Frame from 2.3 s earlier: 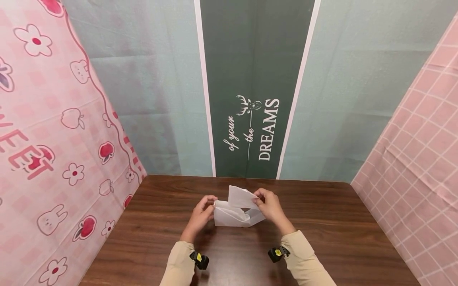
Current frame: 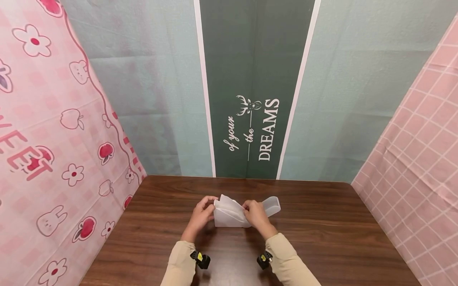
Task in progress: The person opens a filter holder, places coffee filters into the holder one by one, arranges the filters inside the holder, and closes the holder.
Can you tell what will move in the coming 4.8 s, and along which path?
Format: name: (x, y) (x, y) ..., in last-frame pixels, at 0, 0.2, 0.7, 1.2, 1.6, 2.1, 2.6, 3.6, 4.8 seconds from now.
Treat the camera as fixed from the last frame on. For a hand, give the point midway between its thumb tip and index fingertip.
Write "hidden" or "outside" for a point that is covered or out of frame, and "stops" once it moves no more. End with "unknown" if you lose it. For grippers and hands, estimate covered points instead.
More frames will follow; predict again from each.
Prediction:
right hand: (247, 212) (247, 213) (246, 216) (246, 216) (246, 216) (245, 215) (245, 219) (273, 205) (277, 210)

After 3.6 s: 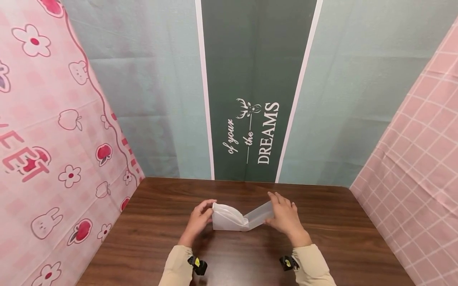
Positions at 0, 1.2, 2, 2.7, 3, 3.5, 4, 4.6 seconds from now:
translucent plastic filter holder with hinged lid: (237, 220) (240, 220) (239, 219) (236, 219) (235, 218) (230, 216) (226, 216) hidden
left hand: (218, 208) (220, 212) (219, 214) (220, 217) stops
right hand: (272, 209) (275, 214) (269, 213) (257, 215) (253, 220) (243, 220) (239, 221) unknown

